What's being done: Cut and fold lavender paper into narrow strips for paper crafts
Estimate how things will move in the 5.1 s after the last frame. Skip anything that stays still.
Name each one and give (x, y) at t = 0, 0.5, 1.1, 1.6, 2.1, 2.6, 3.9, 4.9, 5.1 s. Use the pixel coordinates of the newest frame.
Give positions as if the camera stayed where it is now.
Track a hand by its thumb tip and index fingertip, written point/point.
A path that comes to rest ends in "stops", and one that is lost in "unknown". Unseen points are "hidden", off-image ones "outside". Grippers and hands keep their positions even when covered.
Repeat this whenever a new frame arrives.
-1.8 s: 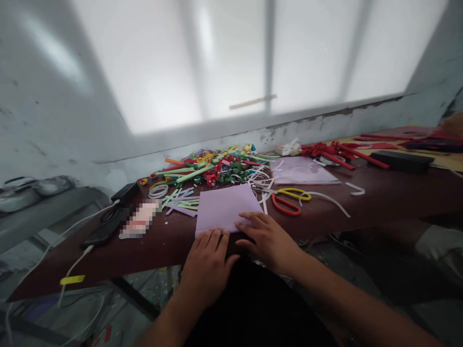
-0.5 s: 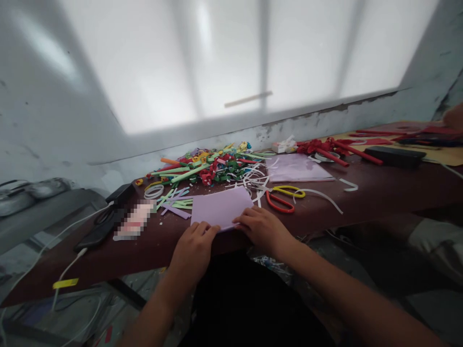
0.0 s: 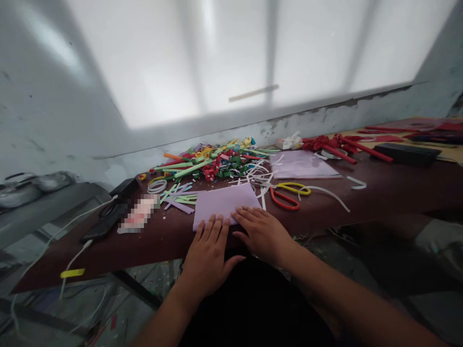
left hand: (242, 255)/(230, 220) (207, 226)/(221, 220) (239, 242)/(225, 218) (229, 232)/(224, 213) (238, 249)/(226, 213) (222, 226)/(224, 216) (218, 228)/(229, 215) (216, 226)/(225, 218) (215, 227)/(222, 212)
right hand: (234, 232)/(230, 214) (238, 214)/(234, 215) (235, 224)/(229, 214) (236, 212)/(235, 213) (234, 249)/(225, 227) (231, 219)/(228, 216) (240, 216)/(233, 217) (241, 217)/(237, 218) (239, 211)/(238, 211)

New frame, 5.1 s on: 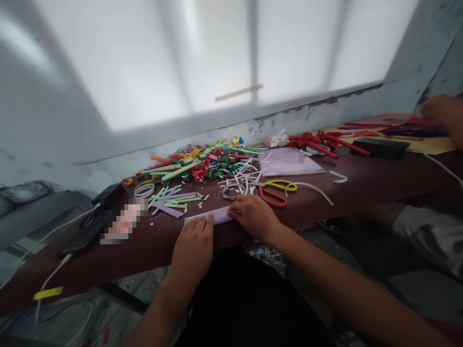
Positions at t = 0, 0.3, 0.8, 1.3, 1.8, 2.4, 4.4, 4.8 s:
lavender paper sheet: (216, 216) (216, 216) (216, 220) (218, 220) (218, 213) (227, 245) (194, 179) (208, 178)
left hand: (204, 231)/(212, 215) (213, 229)/(213, 217) (202, 233)/(209, 217) (202, 233)/(210, 221) (208, 218)/(214, 217) (215, 261)/(224, 264) (218, 182)/(219, 182) (226, 189)/(223, 185)
right hand: (228, 212)/(228, 213) (228, 221)/(225, 216) (227, 216)/(228, 216) (228, 218)/(227, 221) (224, 207)/(224, 209) (228, 240)/(224, 220) unknown

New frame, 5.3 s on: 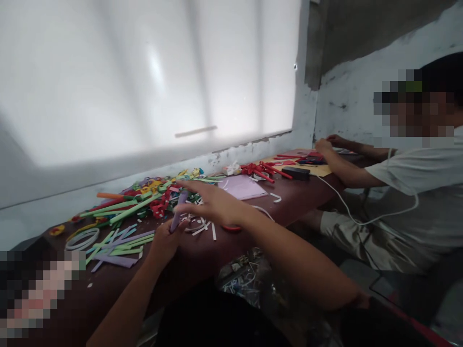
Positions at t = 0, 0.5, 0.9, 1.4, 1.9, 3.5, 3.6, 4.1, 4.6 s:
lavender paper sheet: (178, 212) (187, 235) (185, 244) (183, 248) (171, 248) (161, 255) (165, 254) stops
lavender paper sheet: hidden hidden (237, 190) (238, 190) (237, 189) (237, 185) (233, 185) (183, 264) (178, 300)
left hand: (187, 227)/(183, 224) (185, 233)/(183, 227) (190, 237)/(185, 237) (187, 238)/(186, 230) (185, 231)/(182, 224) (196, 245)/(172, 219) (191, 250)/(167, 221) (141, 278)/(149, 272) outside/(180, 327)
right hand: (183, 203)/(181, 182) (235, 204)/(237, 200) (236, 206)/(236, 201) (237, 208)/(237, 203) (236, 207)/(236, 201) (247, 145)/(250, 144) (248, 132)/(254, 132) (225, 218)/(228, 217) outside

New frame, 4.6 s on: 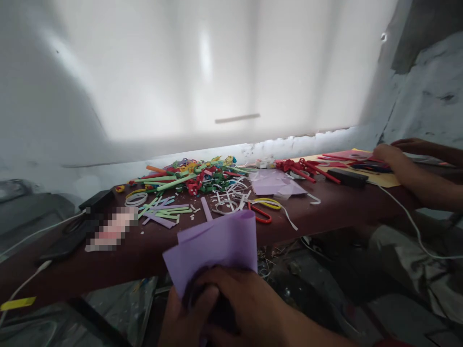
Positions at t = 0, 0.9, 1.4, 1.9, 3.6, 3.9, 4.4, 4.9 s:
lavender paper sheet: (216, 253) (224, 294) (224, 296) (225, 292) (234, 263) (234, 271) (230, 281) (230, 286)
left hand: (212, 289)/(209, 276) (209, 266)/(210, 266) (208, 270)/(211, 272) (193, 252)/(169, 230) unknown
right hand: outside/(181, 309) (227, 266)/(227, 250) (228, 265)/(228, 257) (235, 241)/(235, 248) (251, 226)/(243, 232) (247, 229)/(242, 237) (251, 244)/(244, 256) (249, 244)/(242, 252)

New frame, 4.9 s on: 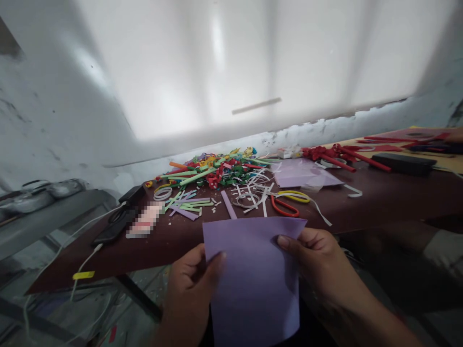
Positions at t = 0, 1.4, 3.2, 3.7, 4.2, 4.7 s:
lavender paper sheet: (255, 280) (251, 245) (263, 273) (261, 273) (263, 253) (263, 273)
left hand: (230, 256)/(232, 255) (243, 260)/(238, 283) unknown
right hand: (274, 238)/(266, 246) (264, 215)/(261, 227) (268, 221)/(260, 224) (270, 220)/(259, 223) unknown

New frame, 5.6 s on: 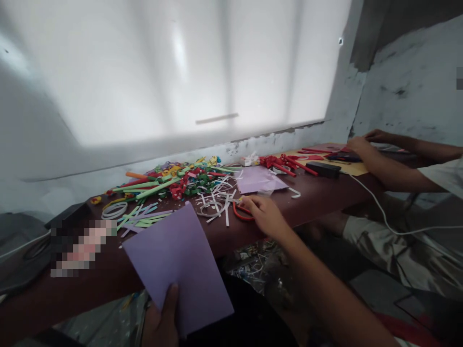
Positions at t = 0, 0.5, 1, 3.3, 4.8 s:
lavender paper sheet: (179, 268) (169, 251) (158, 232) (149, 237) hidden
red and yellow handled scissors: (242, 208) (240, 208) hidden (251, 288) (265, 259)
right hand: (238, 201)/(241, 217) (238, 210)/(242, 205) unknown

